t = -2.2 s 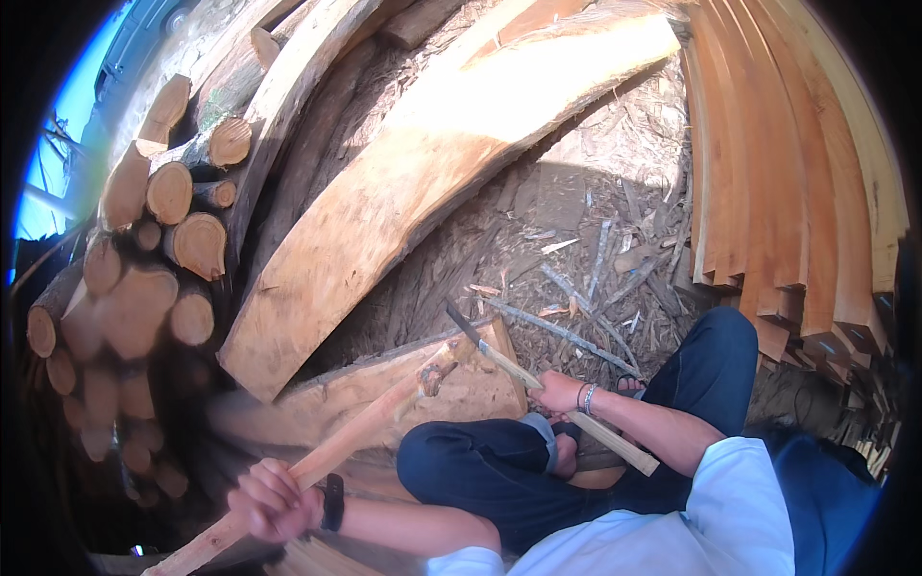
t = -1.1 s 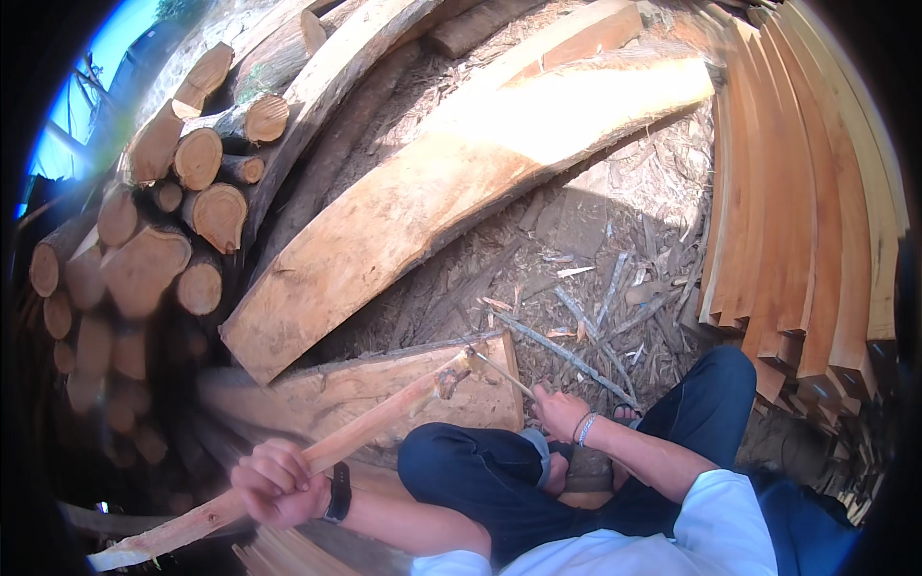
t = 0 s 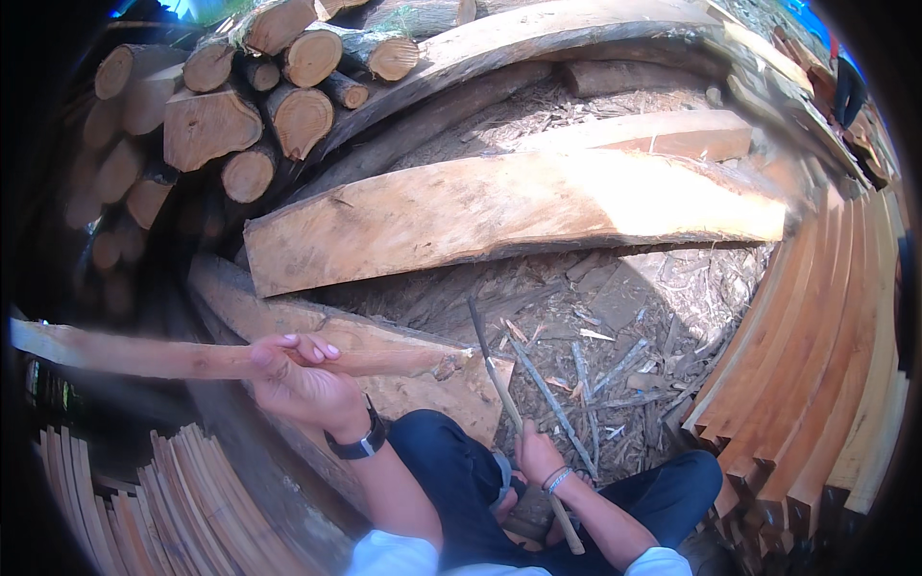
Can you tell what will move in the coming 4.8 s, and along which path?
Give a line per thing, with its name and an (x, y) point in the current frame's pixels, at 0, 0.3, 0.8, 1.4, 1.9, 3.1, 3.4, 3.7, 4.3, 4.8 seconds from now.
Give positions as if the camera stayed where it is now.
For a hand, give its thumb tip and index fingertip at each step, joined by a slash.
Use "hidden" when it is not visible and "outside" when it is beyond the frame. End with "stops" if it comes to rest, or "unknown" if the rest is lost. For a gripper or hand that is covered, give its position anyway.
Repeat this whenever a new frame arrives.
long wooden stick: (274, 359) (260, 360) (266, 361) (279, 361) (278, 363) (281, 375) stops
wooden-handled machete: (519, 425) (524, 428) (531, 431) (527, 428) (525, 402) (506, 434) (517, 429) (502, 432) stops
left hand: (250, 357)/(290, 341) (263, 352)/(303, 339) (267, 349)/(309, 338) (293, 343)/(334, 335) (296, 345)/(334, 336) (192, 365)/(221, 358) (193, 358)/(224, 351) stops

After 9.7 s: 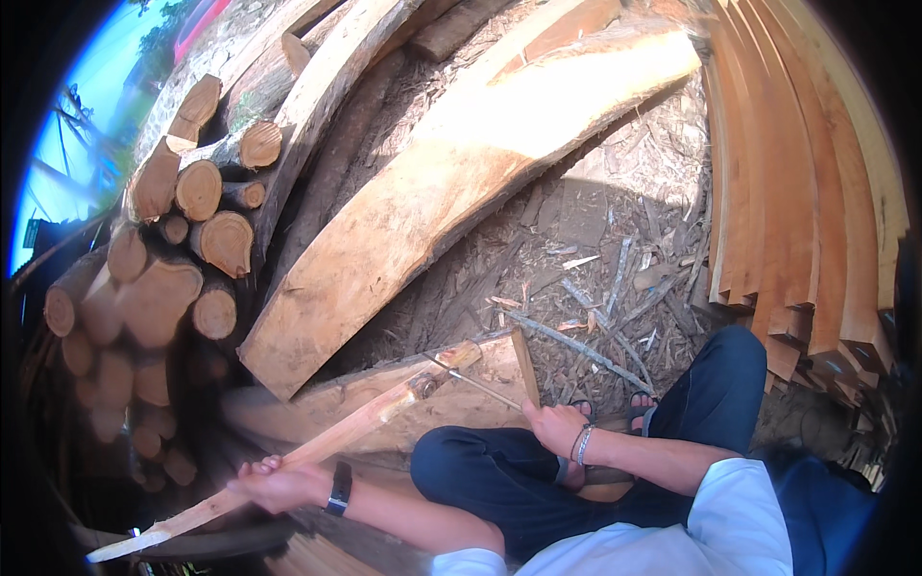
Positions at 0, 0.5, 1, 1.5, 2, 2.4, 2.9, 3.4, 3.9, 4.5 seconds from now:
wooden-handled machete: (521, 409) (522, 409) (536, 397) (527, 405) (518, 413) (529, 403) (530, 401) (524, 407) (520, 412) (537, 397)

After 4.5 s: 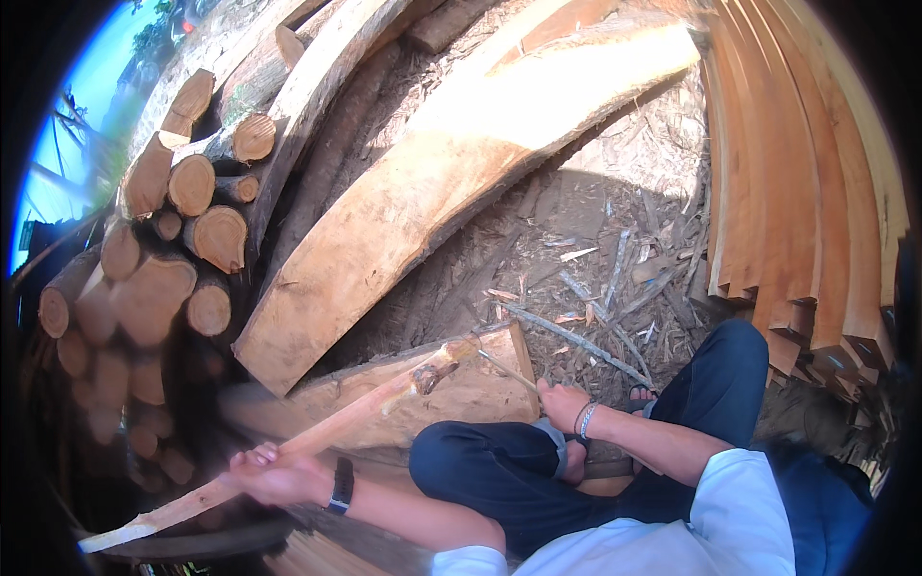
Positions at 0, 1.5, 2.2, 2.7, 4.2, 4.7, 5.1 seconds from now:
long wooden stick: (295, 448) (300, 439) (297, 442) (297, 439) (245, 451) (213, 386) (214, 376)
wooden-handled machete: (537, 390) (548, 387) (548, 386) (562, 367) (540, 372) (541, 374) (548, 385)
left hand: (222, 480)/(240, 453) (223, 474)/(247, 445) (225, 473)/(249, 442) (227, 468)/(255, 439) (250, 448)/(289, 418) (225, 388)/(265, 373) (228, 375)/(269, 358)
right hand: (556, 406)/(554, 395) (560, 402)/(560, 390) (560, 404)/(560, 392) (554, 376)/(559, 369) (551, 389)/(559, 376) (552, 391)/(559, 375) (564, 402)/(568, 386)

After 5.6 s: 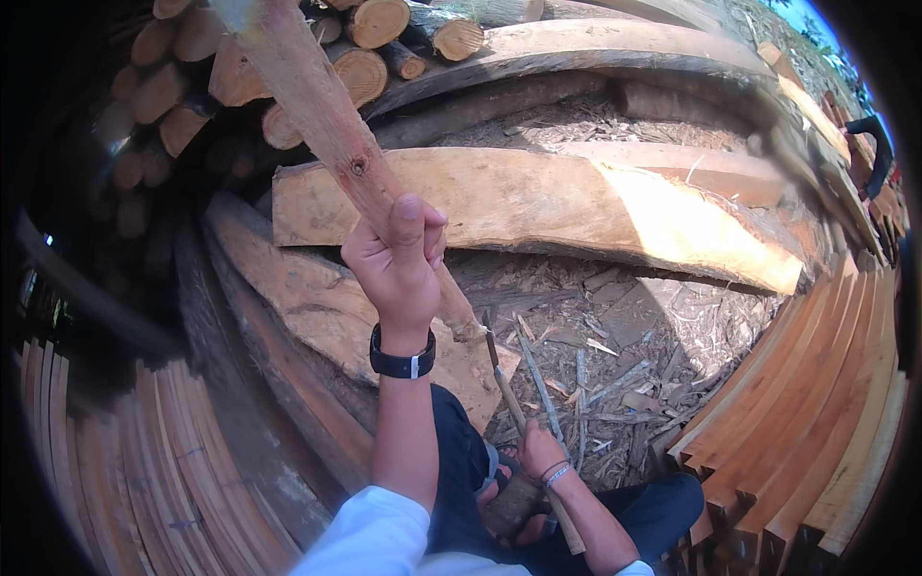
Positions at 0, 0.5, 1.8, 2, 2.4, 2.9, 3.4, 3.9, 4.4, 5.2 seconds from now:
long wooden stick: (367, 180) (378, 173) (361, 194) (371, 192) (367, 193) (358, 193) (346, 195) stops
wooden-handled machete: (520, 423) (520, 419) (521, 418) (524, 424) (521, 420) (519, 425) (521, 415) (523, 405) (518, 420) (519, 422)
left hand: (404, 199)/(437, 223) (414, 197)/(447, 220) (401, 209)/(436, 231) (410, 214)/(444, 235) (401, 215)/(437, 235) (398, 214)/(435, 233) (385, 216)/(423, 236) stops

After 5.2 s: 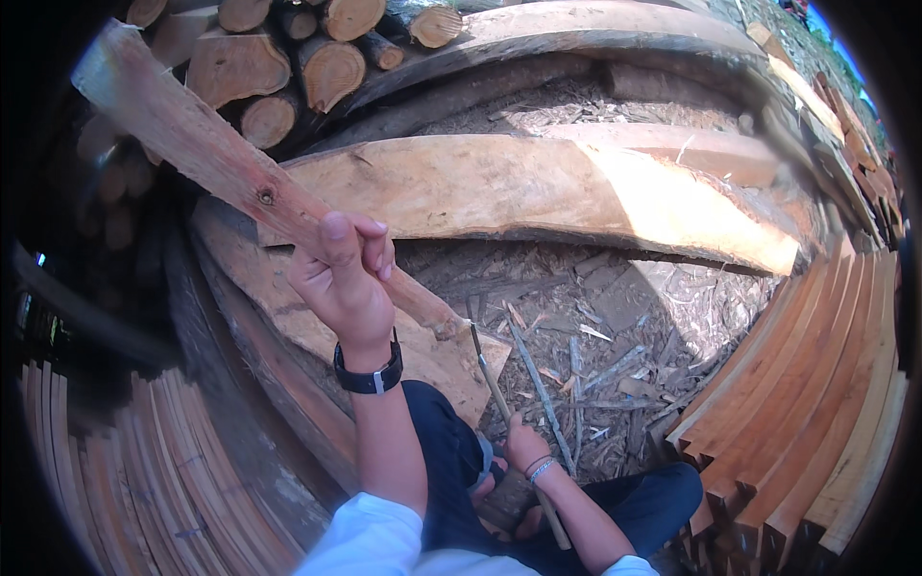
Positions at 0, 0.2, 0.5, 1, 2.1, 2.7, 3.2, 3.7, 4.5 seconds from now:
long wooden stick: (285, 204) (284, 206) (281, 207) (268, 213) (272, 223) (346, 237) hidden hidden hidden
wooden-handled machete: (507, 415) (509, 408) (506, 415) (505, 404) (510, 399) (503, 405) hidden hidden (472, 353)
right hand: (508, 436)/(519, 424) (509, 433)/(519, 419) (503, 442)/(517, 427) (510, 434)/(516, 422) (514, 432)/(521, 419) (508, 431)/(515, 414) (508, 444)/(520, 427) (529, 497)/(540, 484) (464, 407)/(464, 391)

